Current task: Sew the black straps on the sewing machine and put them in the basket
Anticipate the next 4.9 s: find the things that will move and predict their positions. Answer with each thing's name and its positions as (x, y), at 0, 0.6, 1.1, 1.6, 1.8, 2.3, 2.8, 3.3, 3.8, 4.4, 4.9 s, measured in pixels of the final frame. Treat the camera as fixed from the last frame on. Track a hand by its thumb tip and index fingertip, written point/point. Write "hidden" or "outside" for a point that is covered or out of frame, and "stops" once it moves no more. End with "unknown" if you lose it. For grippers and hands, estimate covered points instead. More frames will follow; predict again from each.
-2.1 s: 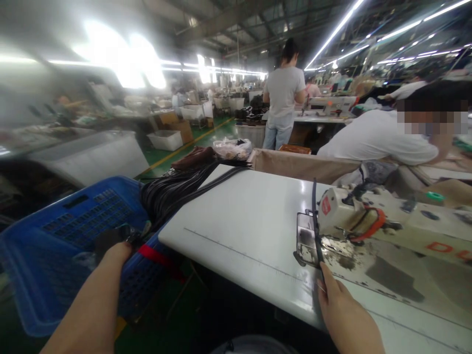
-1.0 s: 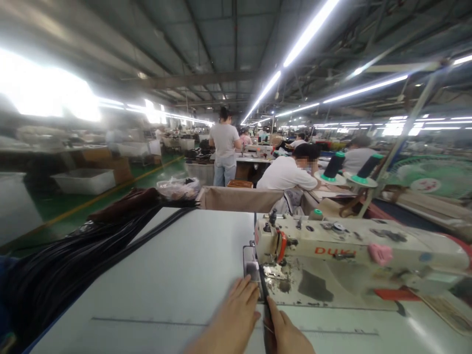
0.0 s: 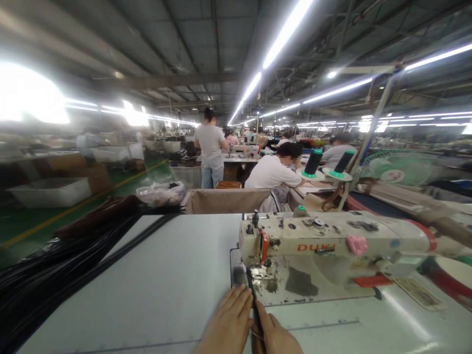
black strap: (252, 292) (250, 290) (248, 274) (246, 271) (244, 270) (229, 236) (221, 240) (218, 249) (222, 263) (202, 282) (213, 307)
small thread snips: (257, 332) (263, 324) (266, 333) (266, 335) (266, 335) (268, 337) (266, 337) (266, 336) (269, 337) outside hidden
left hand: (248, 313)/(254, 293) (247, 314)/(252, 292) (244, 298)/(250, 284) (242, 293)/(249, 279) (240, 279)/(245, 274) (245, 259)/(248, 254) (241, 271)/(241, 271) (240, 278)/(241, 280) (249, 297)/(249, 285) (248, 317)/(251, 293) (262, 331)/(255, 301)
right hand: (263, 327)/(253, 301) (264, 323)/(258, 305) (262, 325)/(257, 316) (264, 329)/(257, 324) (264, 329)/(257, 323) (266, 329)/(259, 324) (267, 331)/(259, 327) (266, 330)/(258, 325) (267, 331)/(259, 323) (294, 342)/(285, 350) outside

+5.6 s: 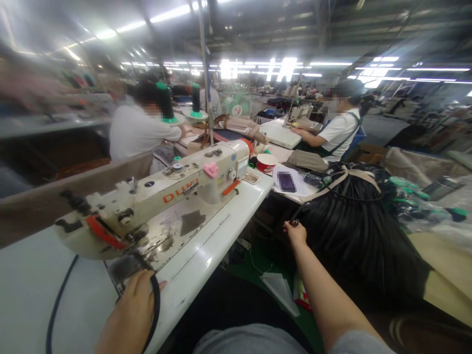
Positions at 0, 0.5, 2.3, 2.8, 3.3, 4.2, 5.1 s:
black strap: (156, 305) (159, 298) (148, 257) (141, 257) (137, 254) (105, 234) (96, 219)
black strap: (323, 192) (314, 196) hidden hidden (178, 280) (171, 282) (167, 277)
small thread snips: hidden hidden hidden hidden (197, 284) (194, 282) (188, 280)
left hand: (162, 283)/(154, 271) (160, 281)/(155, 270) (150, 276)/(157, 260) (150, 276)/(156, 260) (148, 277)/(154, 263) (143, 277)/(153, 264) (132, 268)/(135, 256)
right hand: (283, 221)/(283, 222) (274, 224)/(273, 230) unknown

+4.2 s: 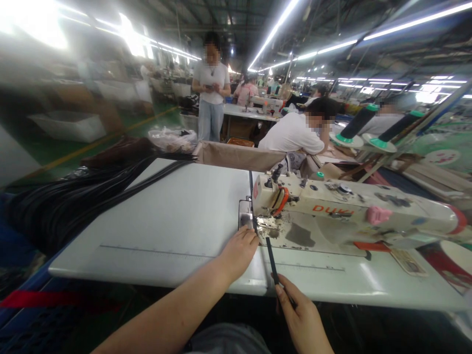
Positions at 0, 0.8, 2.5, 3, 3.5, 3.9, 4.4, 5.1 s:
black strap: (252, 197) (252, 184) (247, 182) (223, 191) (202, 200) (199, 203) (202, 205) (123, 192)
black strap: (274, 272) (272, 264) (259, 239) (257, 236) (257, 236) (257, 236) (255, 225) (255, 226)
small thread snips: (289, 295) (283, 285) (269, 250) (251, 255) (230, 237) (222, 238) hidden hidden
left hand: (252, 242)/(260, 240) (248, 229)/(253, 223) (250, 200)/(249, 199) (232, 207)/(227, 209) (213, 233)/(210, 228) (206, 242)/(203, 237) (203, 242)/(201, 239) (50, 232)/(54, 228)
right hand: (276, 283)/(271, 277) (274, 274)/(269, 263) (266, 251)/(265, 238) (245, 255)/(242, 254) (231, 232)/(225, 244) (224, 231)/(220, 245) (258, 253)/(257, 234) (259, 254)/(257, 239)

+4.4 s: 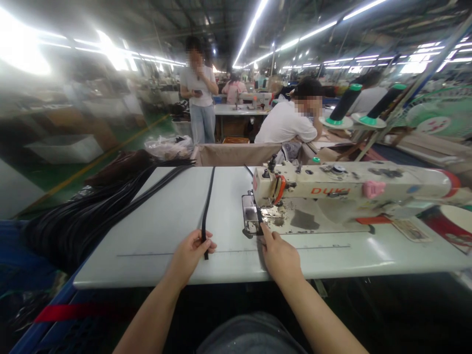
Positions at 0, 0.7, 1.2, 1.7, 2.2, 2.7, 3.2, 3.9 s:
black strap: (206, 205) (133, 203) (130, 206) (127, 208) stops
black strap: (260, 216) (260, 218) (259, 217) (260, 216) (260, 218) (263, 229) (263, 231) (259, 216)
left hand: (212, 238)/(210, 236) (69, 250)/(71, 247) unknown
right hand: (266, 242)/(263, 225) (267, 243)/(264, 229) (266, 243)/(264, 230) (266, 244)/(263, 229) (268, 247)/(264, 230) (268, 243)/(268, 234) (274, 242)/(268, 239) (274, 245)/(268, 243)

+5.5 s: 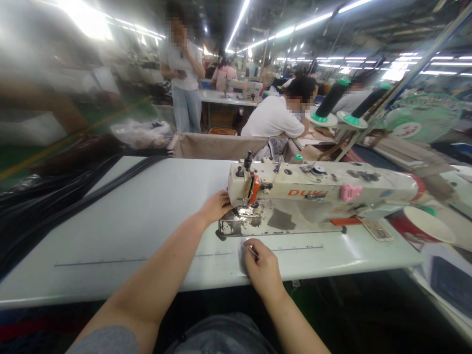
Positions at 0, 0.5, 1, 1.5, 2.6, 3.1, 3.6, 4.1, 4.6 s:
black strap: hidden (219, 182) (216, 190) (215, 201) (201, 223) (235, 258) (235, 265) (236, 263) (239, 264)
small thread snips: (254, 252) (254, 253) (253, 254) (253, 253) (326, 294) hidden hidden hidden hidden
right hand: (250, 251)/(243, 247) (250, 251)/(243, 247) (251, 252)/(243, 247) (250, 252)/(244, 247) (312, 276)/(299, 277) outside outside (339, 315)/(336, 319) unknown

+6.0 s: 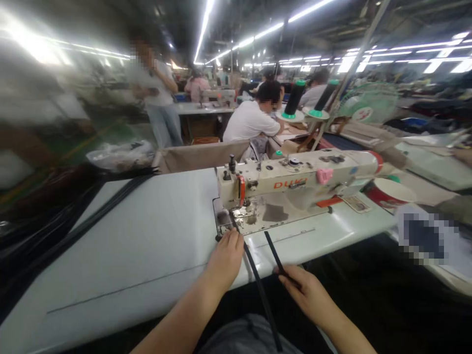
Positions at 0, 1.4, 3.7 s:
black strap: (252, 264) (223, 199) (223, 193)
black strap: (279, 264) (270, 252) (238, 235)
small thread snips: (294, 282) (284, 265) (249, 246)
left hand: (237, 245)/(242, 235) (239, 244)/(243, 237) (225, 201)/(229, 194)
right hand: (280, 276)/(274, 273) (271, 261)/(269, 255) (244, 245)/(239, 235)

